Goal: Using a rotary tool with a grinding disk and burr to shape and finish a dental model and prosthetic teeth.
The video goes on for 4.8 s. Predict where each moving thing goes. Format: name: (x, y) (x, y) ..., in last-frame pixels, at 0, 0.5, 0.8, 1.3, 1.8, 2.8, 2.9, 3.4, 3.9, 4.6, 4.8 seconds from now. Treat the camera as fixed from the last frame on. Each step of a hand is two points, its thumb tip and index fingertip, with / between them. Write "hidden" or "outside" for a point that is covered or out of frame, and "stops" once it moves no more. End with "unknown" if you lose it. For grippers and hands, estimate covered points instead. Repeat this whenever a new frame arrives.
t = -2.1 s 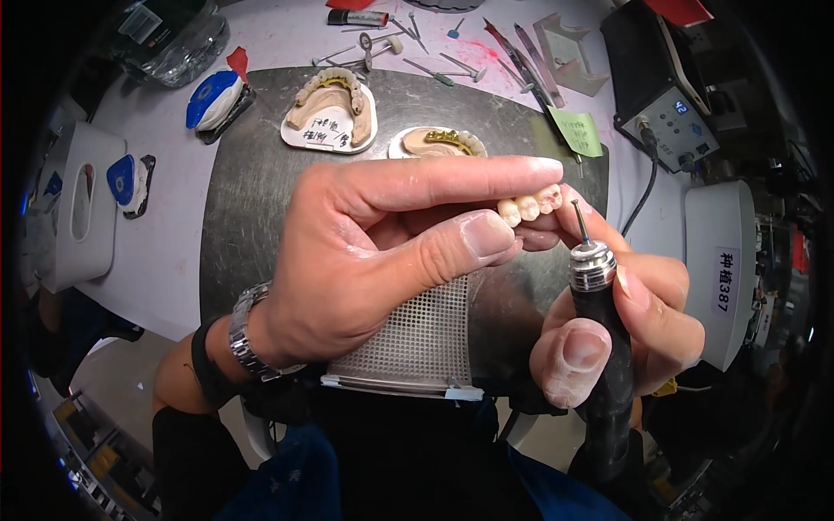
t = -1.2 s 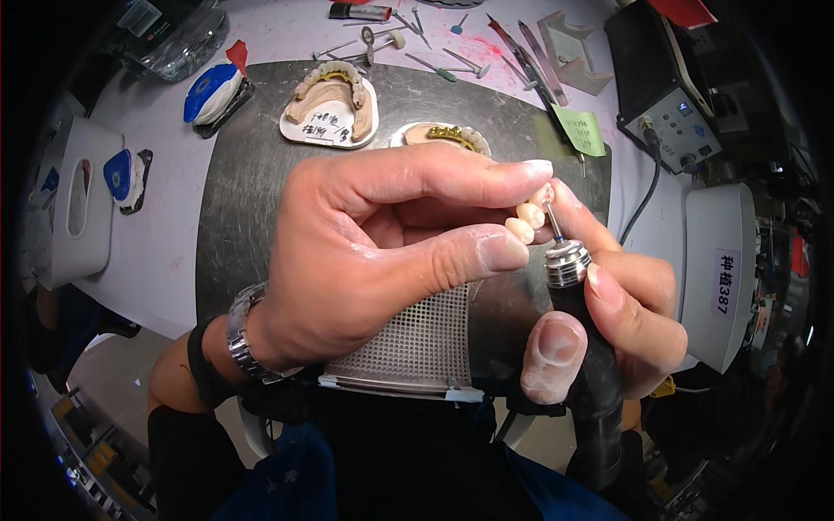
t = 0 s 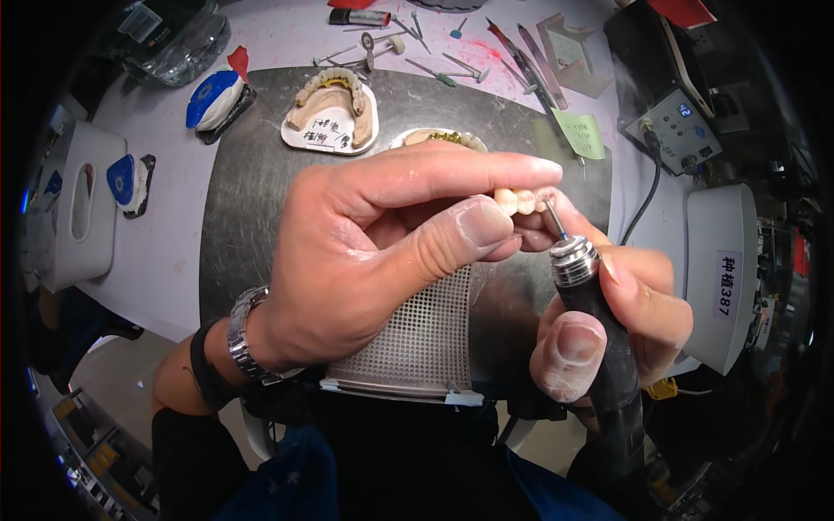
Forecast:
black rotary handpiece with burr: (605, 336) (611, 328) (606, 331) (623, 321) (629, 317) (647, 263) (652, 264) (650, 264) (647, 269) (605, 317) (602, 318)
three-tooth dental bridge with red marks: (524, 202) (511, 195) (511, 195) (509, 186) (507, 187) hidden hidden hidden hidden hidden hidden
three-tooth dental bridge: hidden hidden hidden hidden hidden (466, 192) (466, 192) (481, 163) (478, 131) (522, 201) (520, 202)
plaster dental arch model on white base: (439, 139) (439, 139) (439, 139) hidden hidden (444, 179) (450, 179) (459, 193) (460, 185) stops
left hand: (498, 215)/(527, 162) (488, 201)/(520, 161) (494, 202)/(521, 157) (484, 176)/(525, 161) (473, 171)/(515, 160) (457, 152)/(447, 119) (463, 153)/(457, 113) (463, 161)/(466, 134) (458, 142)/(458, 120) (498, 244)/(514, 152) (496, 256)/(521, 167)
right hand: (562, 342)/(610, 267) (586, 330)/(618, 253) (573, 329)/(609, 259) (591, 331)/(617, 249) (613, 319)/(625, 238) (638, 206)/(616, 157) (640, 206)/(619, 159) (641, 208)/(618, 157) (632, 220)/(616, 162) (586, 314)/(626, 243) (567, 313)/(614, 246)

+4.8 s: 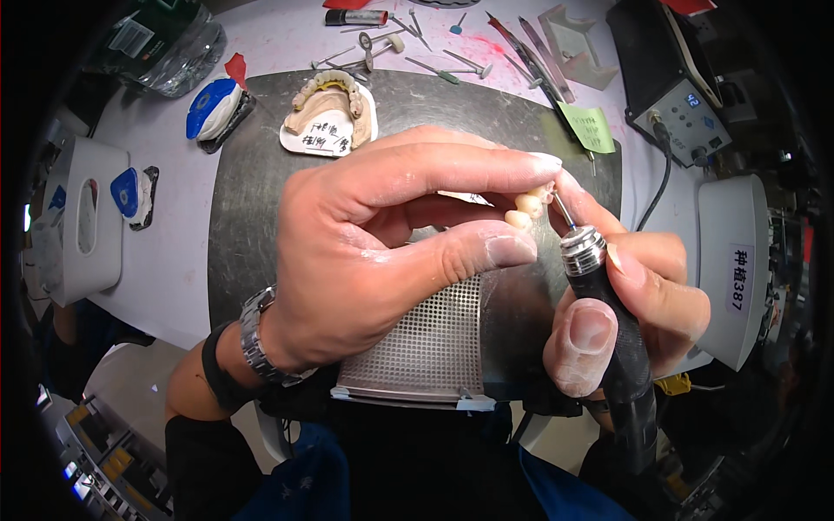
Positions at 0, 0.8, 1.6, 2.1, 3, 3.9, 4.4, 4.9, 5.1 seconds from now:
black rotary handpiece with burr: (615, 328) (588, 336) (609, 328) (632, 312) (611, 321) (627, 311) (594, 342) (596, 327) (595, 332)
three-tooth dental bridge: (530, 204) (517, 221) (522, 192) (516, 183) (519, 186) (516, 178) (513, 193) (526, 185) (528, 193)
left hand: (506, 263)/(530, 170) (489, 262)/(511, 191) (492, 222)/(498, 165) (488, 189)/(503, 143) (486, 207)/(501, 153) (482, 173)/(505, 139) (487, 173)/(514, 140) (504, 233)/(516, 134) (506, 244)/(515, 142)
right hand: (579, 323)/(627, 252) (546, 328)/(599, 269) (571, 319)/(615, 253) (597, 320)/(627, 239) (571, 320)/(620, 256) (592, 325)/(623, 243) (544, 346)/(603, 270) (553, 317)/(605, 253) (550, 320)/(607, 258)

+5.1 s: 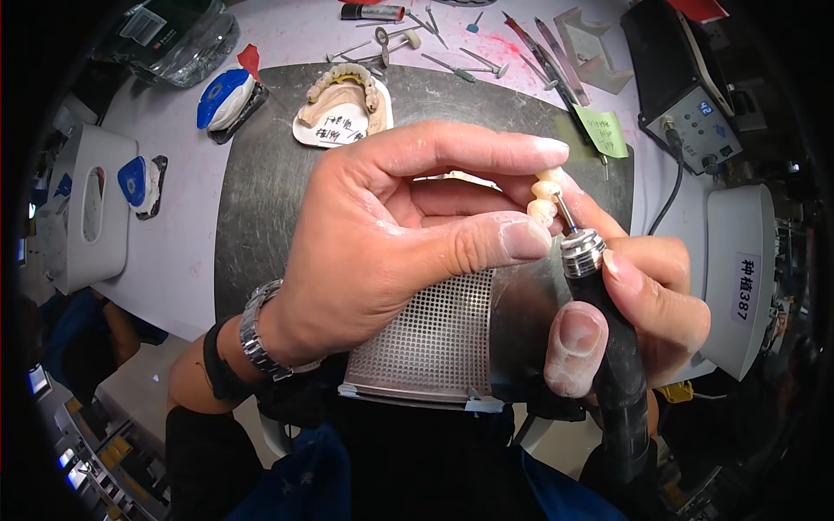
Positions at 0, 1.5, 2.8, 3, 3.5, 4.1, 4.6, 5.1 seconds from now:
black rotary handpiece with burr: (611, 335) (619, 327) (622, 339) (609, 333) (595, 339) (619, 329) (631, 324) (635, 315)
three-tooth dental bridge: (546, 194) (537, 187) (547, 198) (538, 193) (528, 197) (535, 190) stops
left hand: (524, 244)/(535, 142) (522, 218)/(543, 154) (535, 234)/(541, 141) (529, 234)/(536, 140) (519, 244)/(538, 151) (526, 209)/(544, 159) (513, 192)/(536, 155) (498, 177)/(527, 153)
right hand: (567, 321)/(624, 262) (572, 335)/(620, 257) (569, 341)/(642, 257) (566, 335)/(632, 263) (547, 328)/(608, 269) (573, 323)/(620, 254) (590, 333)/(635, 241) (593, 318)/(625, 239)

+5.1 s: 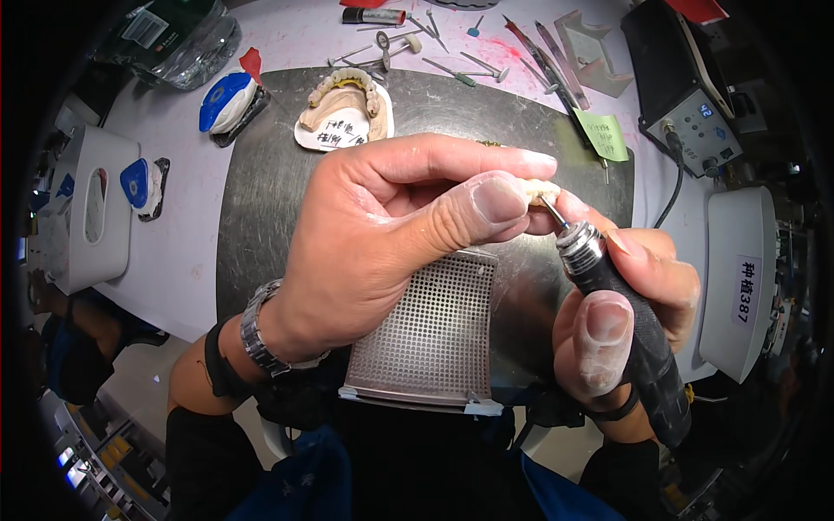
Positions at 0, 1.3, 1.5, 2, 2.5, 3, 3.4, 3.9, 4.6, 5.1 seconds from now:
black rotary handpiece with burr: (635, 322) (592, 334) (618, 333) (616, 328) (628, 328) (618, 328) (605, 331) (631, 328) (646, 313) (647, 326)
three-tooth dental bridge: (538, 191) (520, 199) (539, 201) (533, 204) (550, 201) (545, 208) (538, 214) (549, 201) (536, 187) (547, 196)
left hand: (500, 184)/(528, 159) (501, 230)/(523, 176) (514, 222)/(534, 171) (512, 217)/(533, 169) (528, 222)/(535, 143) (520, 273)/(533, 165) (514, 270)/(533, 188) (527, 241)/(541, 165) (515, 198)/(543, 153) (524, 201)/(543, 152)
right hand: (593, 324)/(626, 245) (550, 329)/(600, 268) (573, 327)/(625, 261) (568, 314)/(616, 252) (590, 327)/(650, 253) (583, 319)/(631, 259) (566, 323)/(619, 267) (585, 319)/(636, 254) (619, 334)/(646, 248) (614, 335)/(657, 252)

